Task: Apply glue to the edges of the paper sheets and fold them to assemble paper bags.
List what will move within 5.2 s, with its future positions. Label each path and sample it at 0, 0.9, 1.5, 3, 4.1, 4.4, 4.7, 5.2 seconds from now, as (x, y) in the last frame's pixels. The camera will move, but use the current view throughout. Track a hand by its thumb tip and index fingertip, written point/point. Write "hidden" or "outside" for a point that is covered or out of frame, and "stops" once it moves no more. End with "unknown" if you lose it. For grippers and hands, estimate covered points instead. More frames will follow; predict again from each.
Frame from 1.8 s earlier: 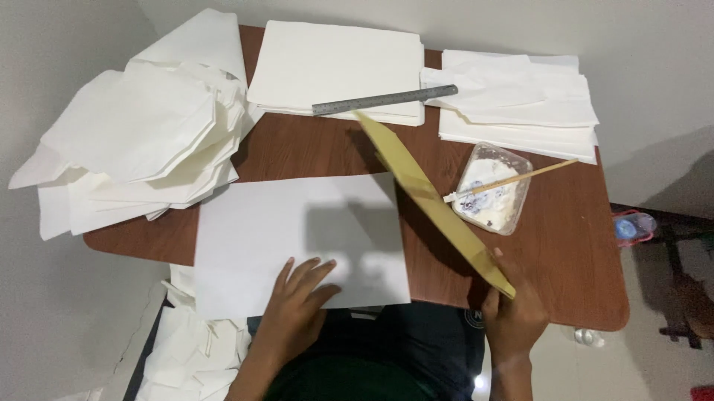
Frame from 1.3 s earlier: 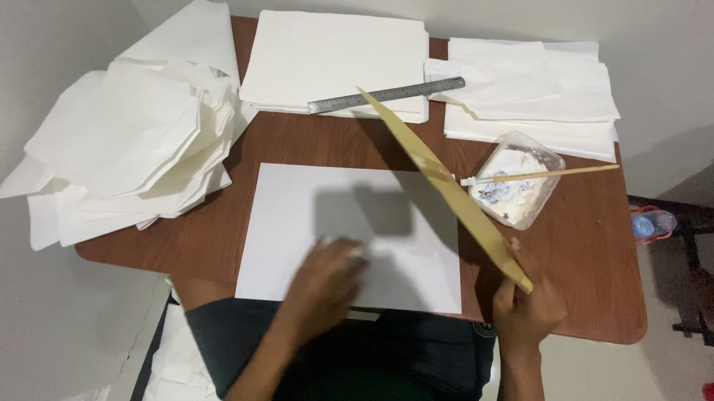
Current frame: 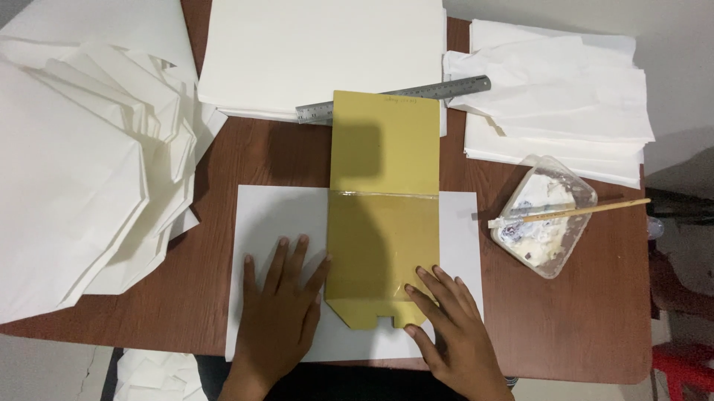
yellow cardboard template: (384, 204) (384, 199) (384, 200) (386, 203) (385, 205) (387, 198) (385, 174) (384, 170)
white paper sheet: (357, 274) (357, 274) (357, 274) (357, 274) (358, 266) (372, 270) (379, 268) (377, 273)
left hand: (314, 298)/(328, 256) (315, 300)/(331, 261) (314, 300)/(331, 266) (285, 297)/(276, 250) (266, 372)/(259, 380) (383, 386)/(370, 371) (402, 369)/(389, 357) (397, 323)/(410, 270)
right hand: (409, 328)/(405, 291) (414, 322)/(404, 288) (416, 323)/(405, 293) (412, 328)/(408, 297) (414, 338)/(415, 300) (414, 334)/(415, 292) (423, 347)/(427, 280) (436, 330)/(431, 285)

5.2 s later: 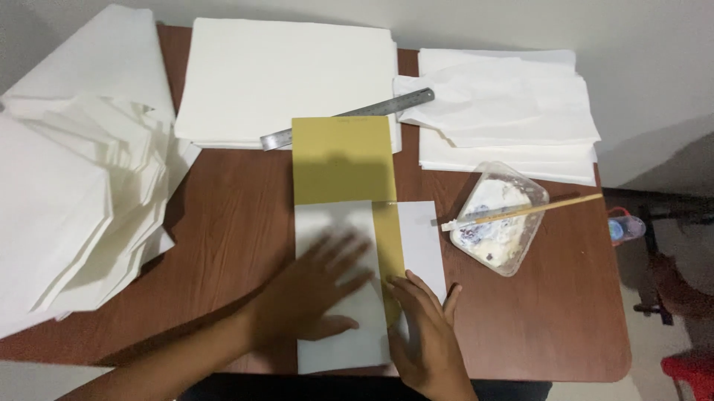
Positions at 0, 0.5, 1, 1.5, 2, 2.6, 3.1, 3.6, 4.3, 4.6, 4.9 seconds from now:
left hand: (359, 326)/(369, 275) (352, 340)/(373, 262) (347, 345)/(373, 266) (344, 260)/(367, 245) (338, 249)/(365, 241) (346, 262)/(362, 250) (350, 267)/(363, 240) (354, 264)/(365, 234) (354, 239)/(364, 211) (354, 232)/(363, 215) (355, 230)/(362, 220)
right hand: (399, 332)/(388, 287) (390, 325)/(389, 287) (389, 325)/(383, 295) (382, 340)/(378, 314) outside/(284, 356) (426, 316)/(445, 286) (406, 296)/(437, 272) (389, 276)/(413, 256) (368, 263)/(375, 263) (369, 256)/(374, 260) (380, 249)/(374, 245)

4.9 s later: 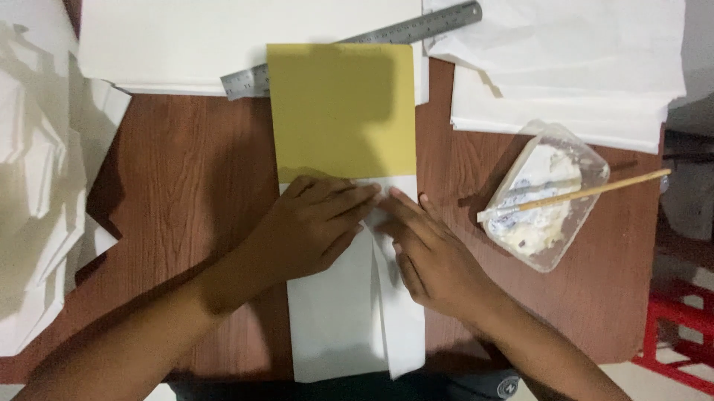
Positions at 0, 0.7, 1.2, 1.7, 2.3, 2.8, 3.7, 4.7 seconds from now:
yellow cardboard template: (345, 143) (345, 143) (345, 143) (345, 143) (339, 143) (333, 134) (326, 145) (326, 145)
white paper sheet: (353, 276) (356, 276) (356, 275) (354, 279) (345, 285) (339, 288) (328, 283) (326, 298)
wooden glue brush: (573, 195) (573, 195) (573, 195) (573, 195) (573, 195) (573, 195) (573, 195) outside
left hand: (364, 226)/(373, 211) (357, 220)/(373, 206) (347, 223)/(371, 203) (347, 220)/(366, 213) (342, 228)/(369, 204) (342, 238)/(366, 193) (332, 250)/(355, 208) (534, 249)/(561, 184)
right hand: (395, 249)/(387, 241) (371, 292)/(376, 236) (392, 382)/(377, 355) (375, 288)/(376, 226) outside/(380, 386) (407, 391)/(414, 386) (587, 197)/(590, 222) outside

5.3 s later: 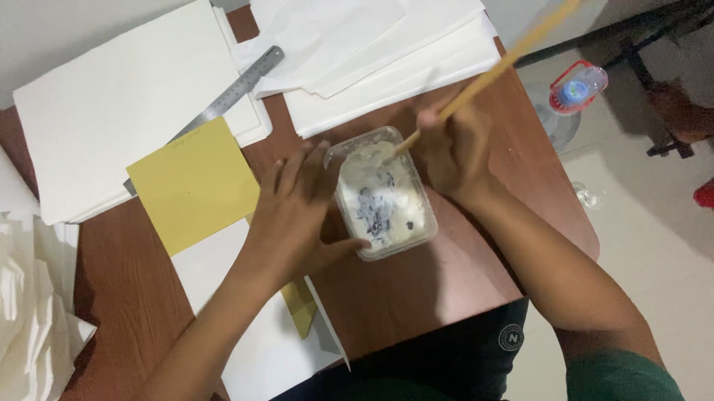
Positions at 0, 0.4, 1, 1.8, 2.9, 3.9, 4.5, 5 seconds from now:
wooden glue brush: (474, 88) (429, 129) (446, 135) (446, 128) (440, 122) (437, 103) (422, 116) (416, 109)
left hand: (366, 250)/(344, 155) (374, 264)/(336, 152) stops
right hand: (429, 111)/(422, 130) (368, 158)/(383, 171) (382, 159)/(381, 165) (379, 152)/(383, 165) (372, 157)/(381, 181) (364, 151)/(376, 180) (376, 150)/(377, 169) (375, 147)/(377, 168)

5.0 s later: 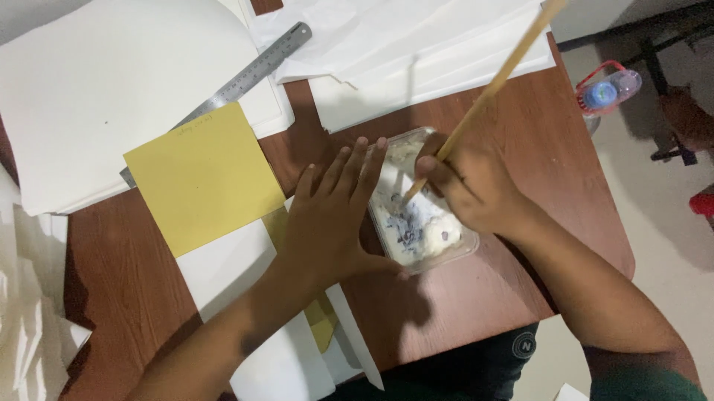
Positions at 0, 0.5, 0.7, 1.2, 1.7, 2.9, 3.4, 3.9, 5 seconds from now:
white paper sheet: (274, 317) (274, 317) (274, 317) (274, 317) (274, 317) (274, 317) (274, 317) (274, 317) (260, 319)
wooden glue brush: (474, 114) (522, 118) (465, 114) (497, 126) (506, 120) (508, 89) (540, 97) (456, 148) (283, 205)
left hand: (408, 278)/(381, 145) (408, 282)/(382, 143) (408, 280)/(381, 143) (407, 283)/(380, 146) (403, 280)/(379, 147) (403, 278)/(377, 145) (412, 282)/(397, 138) (239, 264)/(224, 247) (249, 335)/(235, 229)
right hand: (426, 156)/(421, 177) (428, 157)/(421, 172) (413, 170)/(422, 186) (440, 153)/(435, 169) (428, 157)/(436, 179) (466, 139)/(464, 162) (543, 92)/(531, 111) (454, 122)/(446, 152) (269, 260)/(278, 271)

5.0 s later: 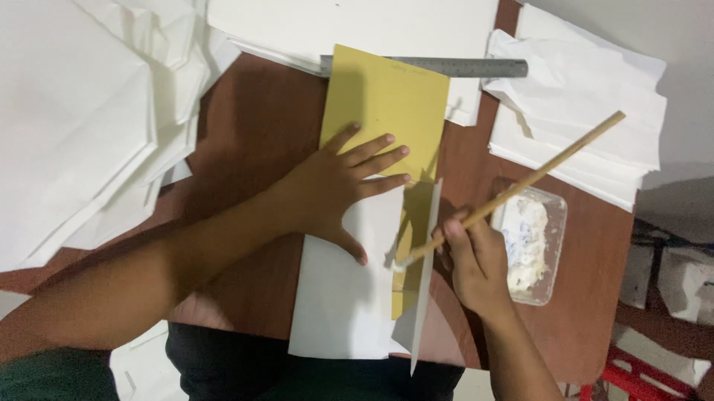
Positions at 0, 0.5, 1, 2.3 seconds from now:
wooden glue brush: (509, 193) (548, 264) (517, 282) (459, 322)
right hand: (452, 224)/(439, 236) (481, 245)/(468, 245) (440, 253)/(435, 258) (414, 267)/(421, 269)

